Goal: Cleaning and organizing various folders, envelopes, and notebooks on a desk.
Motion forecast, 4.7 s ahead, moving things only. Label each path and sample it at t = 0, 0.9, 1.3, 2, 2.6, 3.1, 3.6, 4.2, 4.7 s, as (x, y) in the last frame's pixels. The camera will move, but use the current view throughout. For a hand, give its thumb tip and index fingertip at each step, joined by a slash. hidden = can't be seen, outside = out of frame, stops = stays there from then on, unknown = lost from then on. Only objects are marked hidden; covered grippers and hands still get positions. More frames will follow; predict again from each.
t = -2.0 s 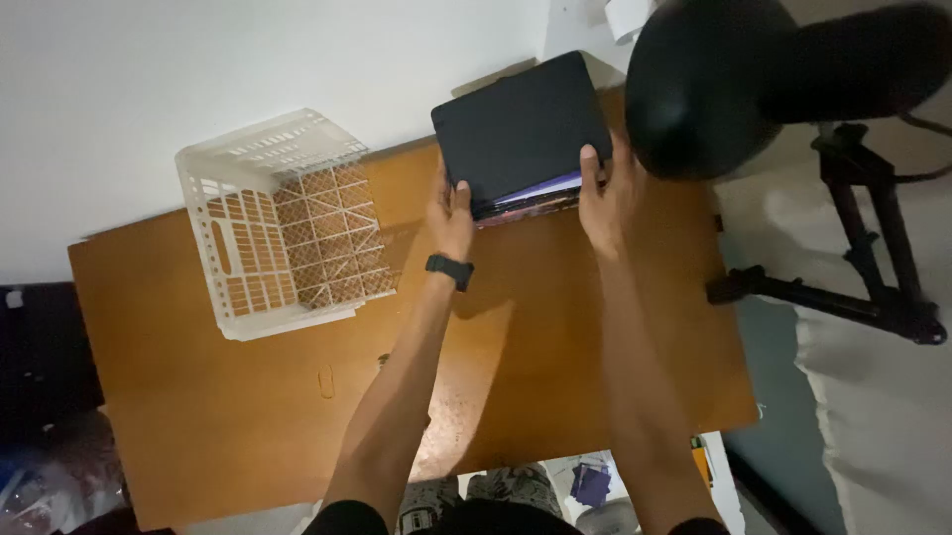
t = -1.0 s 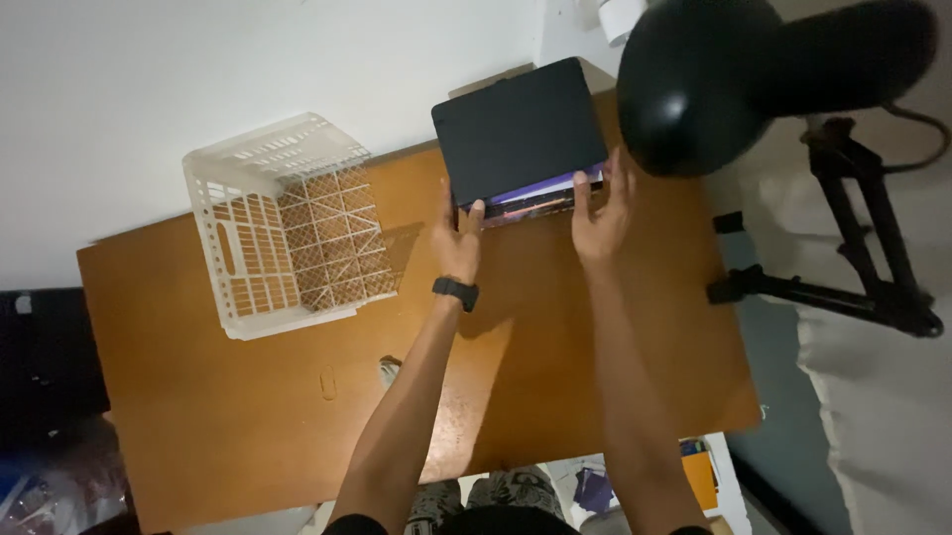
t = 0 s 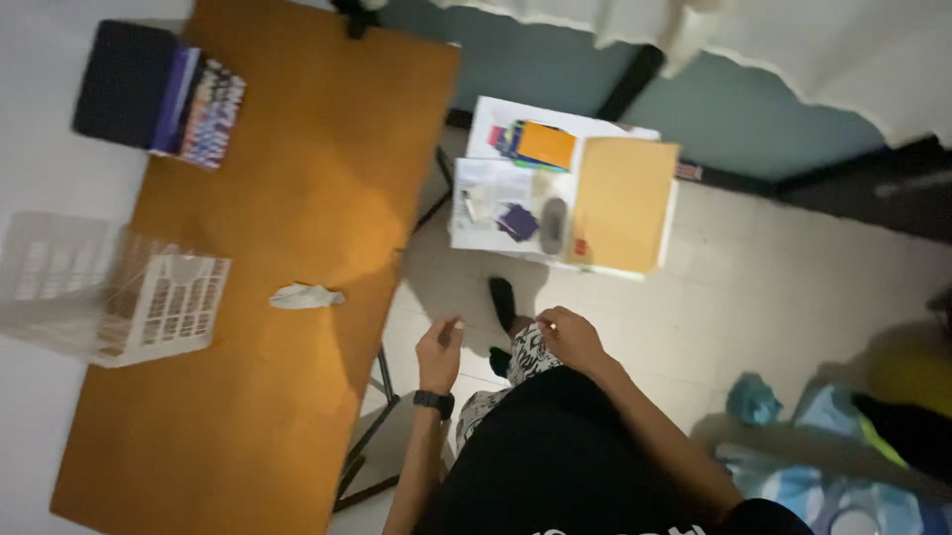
large yellow envelope: (622, 204) (622, 204) (637, 189) (631, 183) (659, 184) (552, 291) (382, 420) (259, 464) (243, 440)
small grey wiping cloth: (305, 297) (305, 297) (305, 297) (305, 297) (305, 297) (305, 297) (305, 297) (297, 318) (296, 311)
left hand: (458, 329)/(456, 317) (611, 266)/(606, 256) (628, 245)/(607, 227) (617, 245)/(603, 229) (628, 243)/(606, 228) (560, 344)/(549, 330) (401, 473)/(396, 463) (297, 482)/(304, 477) (273, 460)/(277, 454)
right hand: (541, 326)/(538, 322) (675, 265)/(673, 264) (662, 232)/(668, 230) (657, 216)/(653, 215) (716, 220)/(708, 221) (636, 289)/(619, 284) (436, 377)/(430, 366) (314, 346)/(303, 335) (296, 317)/(279, 320)

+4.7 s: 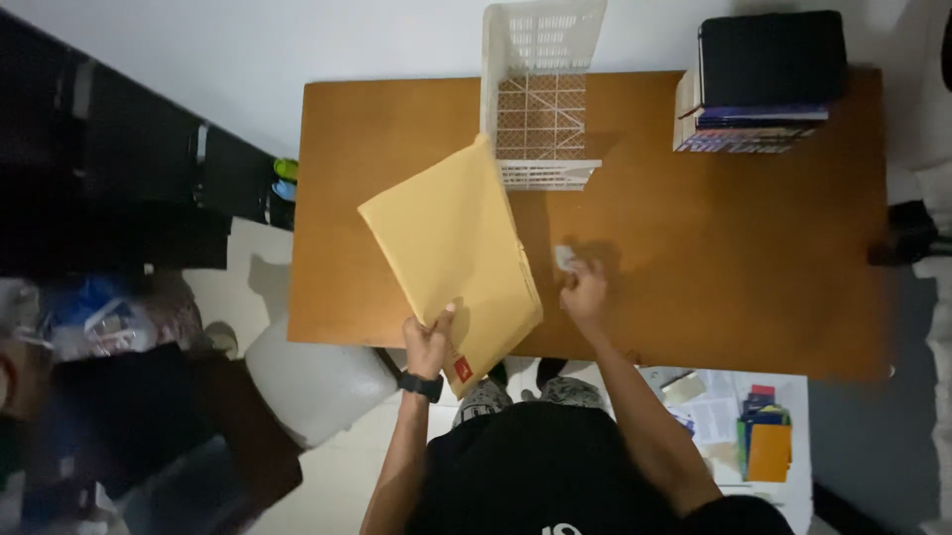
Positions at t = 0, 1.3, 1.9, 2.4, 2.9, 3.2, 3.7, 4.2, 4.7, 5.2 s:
large yellow envelope: (455, 260) (539, 333) (563, 273) (566, 236) (599, 315) (584, 326) (572, 267) (550, 214) (594, 299) (578, 299)
small grey wiping cloth: (567, 260) (607, 216) (529, 294) (527, 309) (550, 237) (588, 198) (529, 276) (589, 300) (683, 210) (637, 211)
left hand: (451, 308)/(451, 304) (505, 350)/(509, 332) (518, 302)/(522, 319) (516, 275)/(523, 283) (538, 326)/(546, 320) (530, 334)/(537, 328) (515, 300)/(525, 296) (497, 272)/(509, 263) (533, 318)/(543, 319) (517, 315)/(530, 308)
right hand: (574, 276)/(570, 260) (590, 268)/(595, 243) (552, 343)/(555, 318) (547, 363)/(531, 339) (570, 303)/(558, 280) (589, 282)/(590, 249) (525, 345)/(529, 314) (581, 361)/(585, 347) (628, 286)/(647, 249) (604, 288)/(623, 252)

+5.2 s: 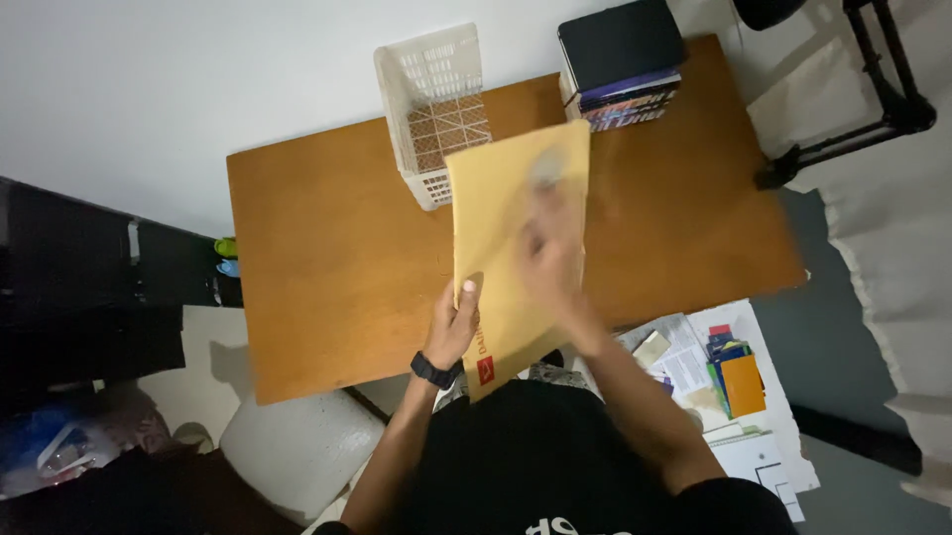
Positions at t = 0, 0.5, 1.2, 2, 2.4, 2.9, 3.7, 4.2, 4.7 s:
large yellow envelope: (518, 253) (478, 187) (519, 225) (515, 211) (476, 171) (460, 161) (489, 226) (524, 257) (513, 242)
small grey wiping cloth: (546, 171) (505, 274) (513, 202) (539, 192) (528, 260) (529, 257) (599, 213) (647, 182) (551, 168)
left hand: (470, 284)/(482, 279) (447, 252)/(461, 249) (475, 264)/(484, 274) (470, 256)/(483, 252) (442, 244)/(455, 242) (425, 232)/(440, 226) (499, 268)/(453, 226) (480, 271)/(484, 267) (484, 273)/(487, 270)
right hand: (531, 226)/(534, 188) (516, 306)/(511, 285) (510, 251)/(504, 227) (508, 292)/(497, 270) (531, 296)/(528, 271) (528, 287)/(523, 270) (562, 240)/(564, 225) (622, 204)/(627, 194) (536, 210)/(530, 187)

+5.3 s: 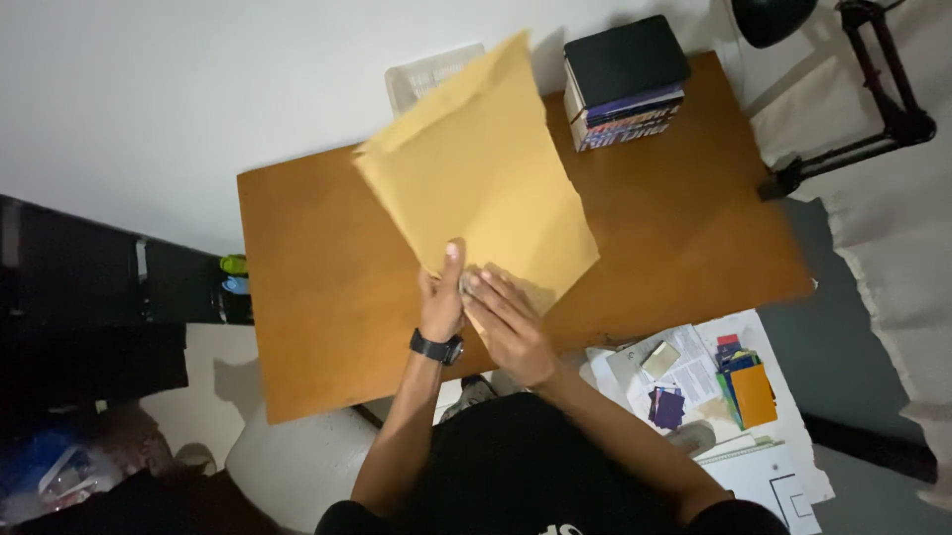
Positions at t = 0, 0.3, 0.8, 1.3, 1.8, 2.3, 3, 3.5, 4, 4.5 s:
large yellow envelope: (479, 193) (449, 175) (479, 200) (518, 263) (517, 281) (507, 278) (512, 234) (452, 206) (419, 207) (477, 254)
small grey wiping cloth: (467, 282) (546, 239) (486, 267) (487, 228) (551, 193) (553, 188) (492, 246) (515, 268) (533, 311) (533, 311)
left hand: (450, 249)/(460, 245) (431, 245)/(442, 242) (460, 266)/(467, 277) (488, 299)/(480, 328) (490, 313)/(493, 330) (483, 306)/(488, 321) (476, 271)/(478, 292) (425, 259)/(423, 284) (399, 261)/(404, 250) (418, 266)/(403, 241)
right hand: (496, 303)/(475, 286) (553, 271)/(550, 242) (523, 292)/(502, 278) (501, 226)/(493, 239) (524, 241)/(522, 223) (548, 228)/(544, 205) (509, 275)/(506, 273) (522, 285)/(516, 275) (546, 273)/(541, 270) (516, 271)/(521, 261)

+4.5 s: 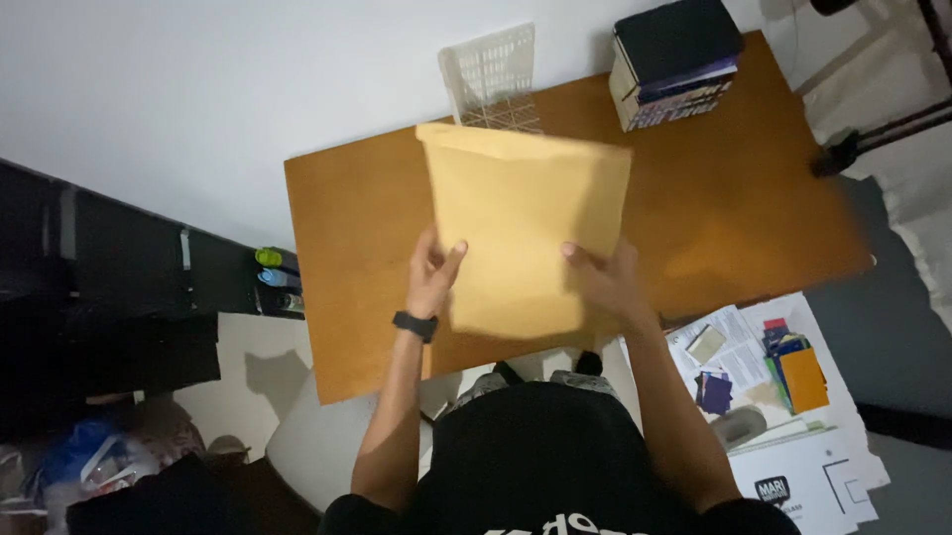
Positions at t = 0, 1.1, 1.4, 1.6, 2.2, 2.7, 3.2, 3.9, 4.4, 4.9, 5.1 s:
large yellow envelope: (524, 233) (514, 124) (503, 54) (474, 39) (439, 56) (435, 74) (438, 85) (431, 94) (432, 93) (425, 93) (422, 100)
left hand: (463, 246)/(448, 222) (511, 167)/(505, 200) (505, 66)/(495, 99) (482, 46)/(484, 67) (460, 53)/(460, 64) (449, 86)/(448, 94) (449, 112)/(451, 122) (457, 131)/(448, 139) (460, 129)/(451, 139) (467, 143)/(455, 151) (466, 151)/(455, 159)
right hand: (566, 249)/(570, 240) (524, 265)/(544, 241) (521, 190)/(522, 152) (501, 162)/(514, 133) (482, 148)/(483, 106) (477, 160)/(473, 121) (481, 178)/(472, 133) (493, 161)/(476, 125) (491, 163)/(474, 118) (502, 164)/(484, 121) (500, 168)/(483, 128)

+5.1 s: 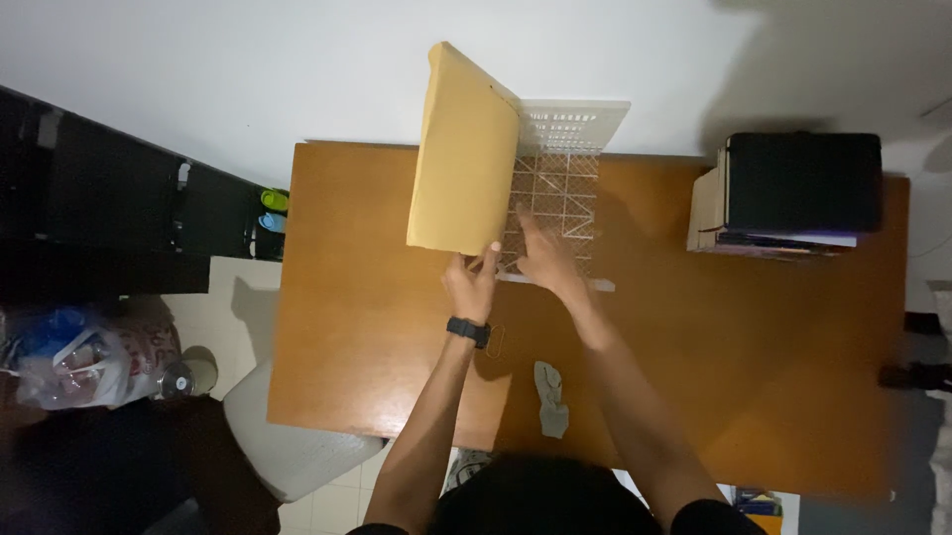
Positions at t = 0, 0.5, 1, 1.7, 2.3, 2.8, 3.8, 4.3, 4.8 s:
large yellow envelope: (464, 155) (458, 160) (458, 156) (475, 138) (475, 138) hidden hidden hidden hidden
left hand: (493, 244)/(480, 241) (494, 252)/(486, 252) (494, 257)/(470, 246) (507, 398)/(501, 376) outside outside outside outside outside
right hand: (528, 258)/(525, 204) (530, 259)/(523, 217) (535, 249)/(528, 210) (576, 437)/(576, 413) outside outside outside outside outside

